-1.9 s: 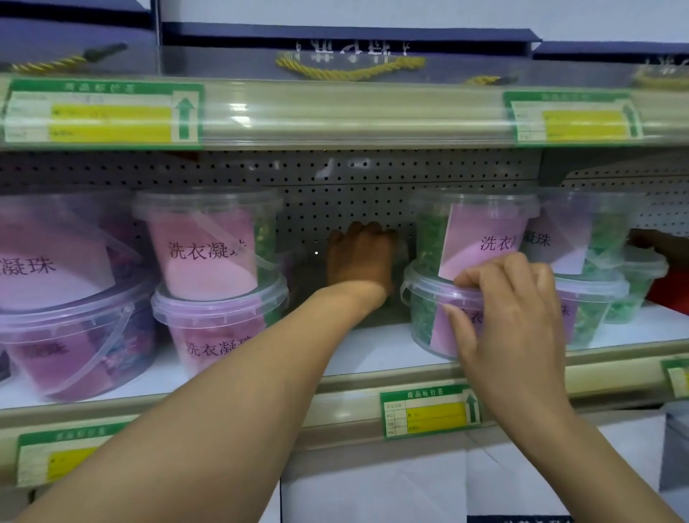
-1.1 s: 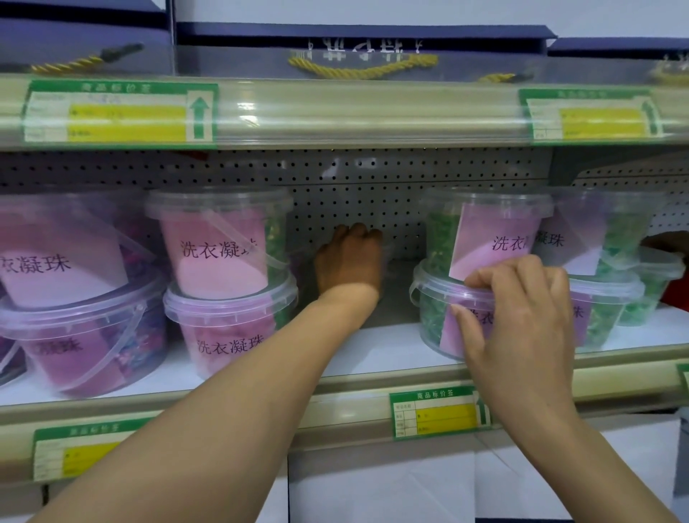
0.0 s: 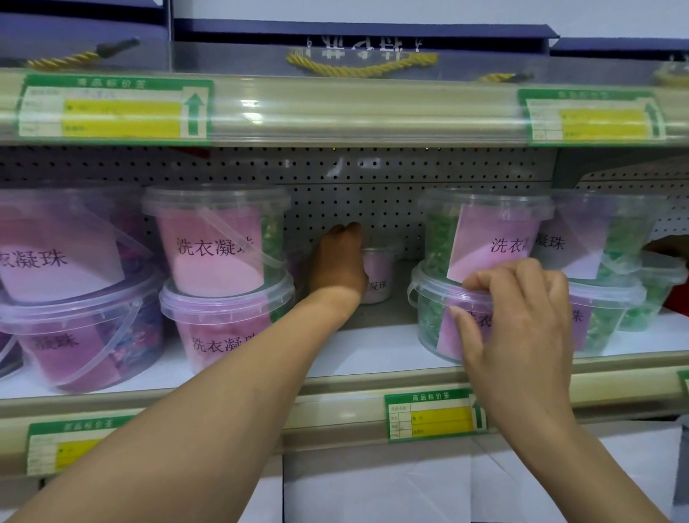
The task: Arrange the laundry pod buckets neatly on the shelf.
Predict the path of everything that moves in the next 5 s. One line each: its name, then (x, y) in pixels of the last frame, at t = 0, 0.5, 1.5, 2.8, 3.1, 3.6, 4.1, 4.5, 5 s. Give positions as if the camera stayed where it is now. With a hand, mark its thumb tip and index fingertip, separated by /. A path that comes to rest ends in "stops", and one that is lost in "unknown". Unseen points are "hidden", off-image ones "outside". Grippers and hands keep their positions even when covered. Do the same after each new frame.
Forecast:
small clear pod bucket with pink label: (366, 271) (366, 270) (352, 273) hidden hidden hidden hidden hidden hidden
green pod bucket with pink label: (486, 235) (486, 235) (451, 239) (368, 240) (360, 241) (373, 239) stops
green pod bucket with pink label: (463, 315) (463, 315) (436, 325) (361, 324) (356, 328) (371, 321) stops
left hand: (345, 267)/(356, 246) (344, 265)/(354, 243) (338, 338)/(353, 267) (242, 363)/(277, 313) (289, 373)/(329, 306) (414, 374)/(428, 317) (503, 294)/(493, 255) (473, 256)/(479, 246) (443, 268)/(445, 232)
right hand: (455, 313)/(471, 291) (455, 313)/(469, 290) (425, 321)/(437, 297) (390, 324)/(419, 280) (388, 324)/(409, 285) (587, 322)/(604, 269) (638, 318)/(638, 286) (605, 316)/(626, 293) (610, 315)/(631, 292)

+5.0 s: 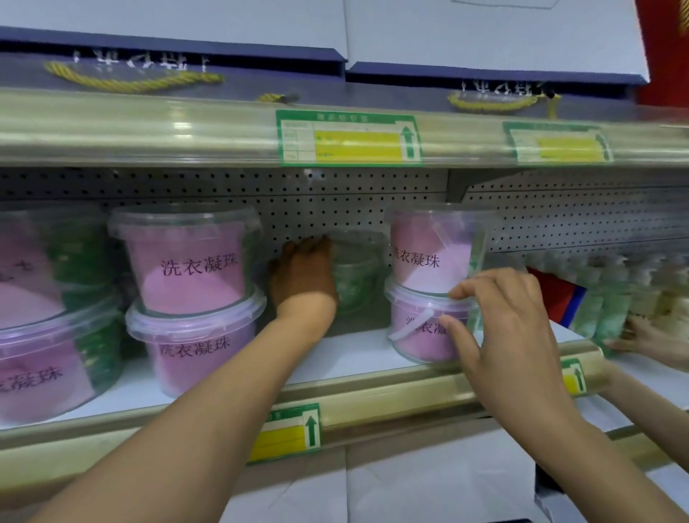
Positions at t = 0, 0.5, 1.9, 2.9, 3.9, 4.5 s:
green pod bucket with pink label: (438, 250) (438, 250) (438, 250) (396, 252) (363, 252) (333, 254)
pink-label pod bucket with white handle: (432, 324) (432, 324) (432, 324) (392, 332) (362, 332) (333, 336)
left hand: (316, 281)/(320, 244) (310, 276)/(323, 243) (316, 275)/(328, 251) (362, 298)/(348, 233) (338, 328)/(314, 260) (290, 353)/(287, 276)
right hand: (443, 321)/(456, 299) (442, 320)/(457, 300) (439, 323)/(453, 297) (411, 324)/(419, 298) (398, 284)/(391, 261) (362, 301)/(367, 260)

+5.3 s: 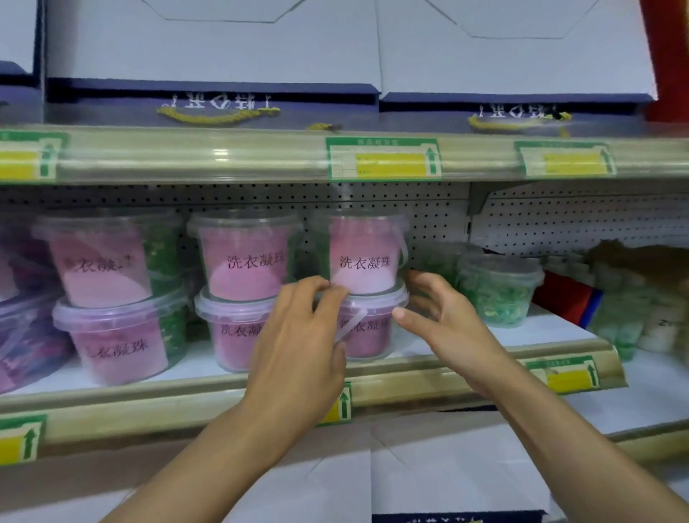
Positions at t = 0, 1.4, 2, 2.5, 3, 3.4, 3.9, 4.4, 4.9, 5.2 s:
clear tub of green pods with pink label: (500, 289) (557, 293) (578, 300) (564, 302) (547, 302) (577, 256) (489, 248) (489, 249) (491, 246) (507, 244)
small clear pod bucket with pink label: (447, 264) (463, 266) (489, 275) (473, 280) (467, 282) (476, 293) (483, 314) (479, 314) (487, 311) (502, 307)
left hand: (333, 346)/(344, 288) (461, 253)/(460, 247) (467, 279)/(477, 255) (445, 266)/(448, 243) (439, 274)/(446, 257) (445, 287)/(463, 271) (488, 308)/(432, 253) (500, 318)/(434, 281) (456, 335)/(438, 279) (478, 329)/(458, 277)
right hand: (388, 310)/(399, 272) (559, 293)/(569, 274) (602, 307)/(599, 270) (568, 303)/(573, 283) (582, 298)/(580, 279) (612, 254)/(633, 240) (521, 230)/(522, 216) (508, 234)/(521, 209) (505, 310)/(519, 260) (524, 305)/(529, 257)

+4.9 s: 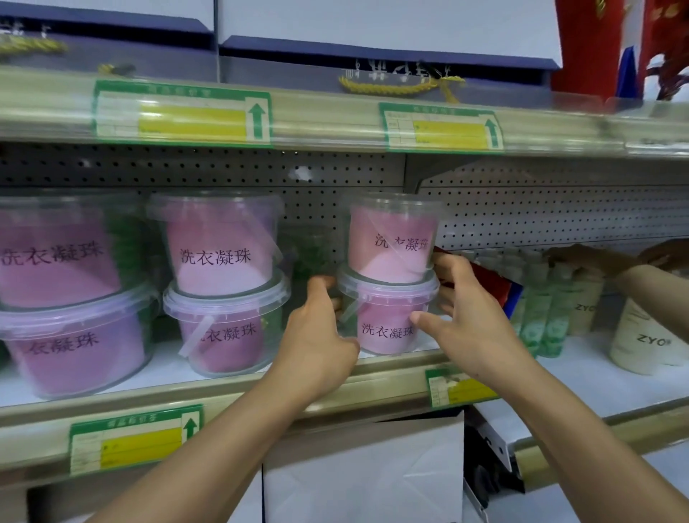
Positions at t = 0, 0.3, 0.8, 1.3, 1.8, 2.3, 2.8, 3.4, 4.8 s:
clear tub of green pods with pink label: (392, 237) (414, 235) (415, 233) (445, 231) stops
small clear pod bucket with pink label: (388, 312) (408, 306) (403, 303) (435, 298) stops
small clear pod bucket with pink label: (305, 253) (305, 253) (305, 253) (308, 261) (293, 256) (322, 262) (347, 274) (347, 272) (340, 268)
left hand: (351, 339)/(337, 275) (377, 332)/(361, 272) (344, 342)/(340, 266) (354, 282)/(342, 249) (324, 248)/(318, 229) (348, 242)/(348, 223) (362, 257)/(365, 235) (332, 261)/(350, 237) (335, 254)/(345, 240)
right hand: (405, 310)/(425, 253) (432, 303)/(441, 250) (402, 318)/(402, 285) (437, 308)/(446, 283) (433, 297)/(444, 279) (433, 307)/(442, 278) (429, 304)/(441, 277) (434, 299)/(445, 278) (440, 290)/(446, 277)

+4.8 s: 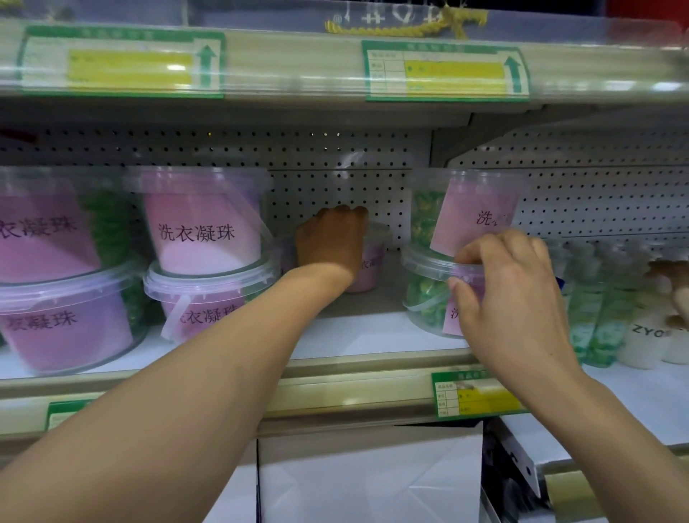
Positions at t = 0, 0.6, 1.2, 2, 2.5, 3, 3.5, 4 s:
pink-label pod bucket with white handle: (212, 301) (212, 301) (212, 301) (213, 312) (225, 310) (226, 309) (225, 311) (219, 309)
clear tub of green pods with pink label: (465, 215) (460, 214) (379, 215) (349, 219) (349, 218) (347, 218) stops
small clear pod bucket with pink label: (450, 292) (449, 292) (368, 305) (342, 308) (345, 307) (343, 305) (343, 307) (338, 311)
left hand: (341, 239)/(354, 225) (341, 263)/(349, 216) (242, 381)/(252, 321) (220, 348)/(146, 261) (239, 329)/(152, 251) (242, 321)/(161, 250) (233, 327)/(154, 246) (89, 431)/(63, 340)
right hand: (455, 283)/(463, 267) (458, 292)/(463, 262) (354, 296)/(349, 266) (339, 316)/(405, 227) (319, 318)/(389, 243) (318, 315)/(388, 243) (334, 322)/(397, 239) (335, 397)/(346, 311)

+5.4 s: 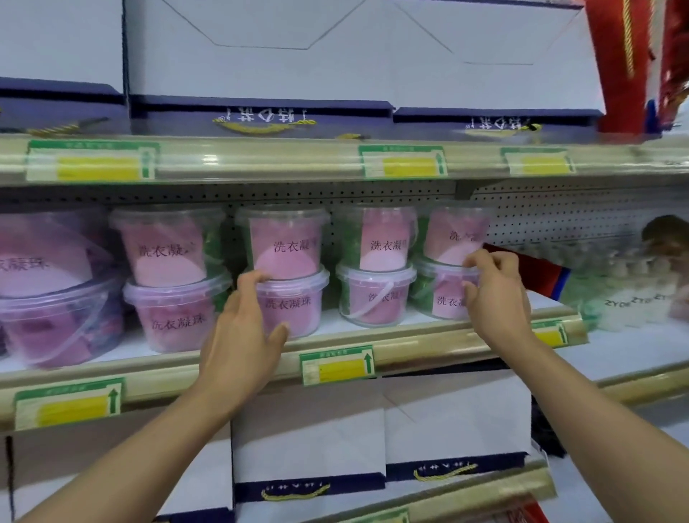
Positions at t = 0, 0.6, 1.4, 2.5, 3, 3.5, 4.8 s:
left hand: (285, 323)/(267, 274) (284, 307)/(267, 279) (278, 316)/(261, 270) (42, 338)/(27, 300) (37, 320)/(27, 291) outside outside
right hand: (471, 287)/(468, 265) (454, 290)/(459, 257) (388, 300)/(386, 269) (226, 309)/(214, 289) (218, 316)/(205, 288) (12, 356)/outside outside

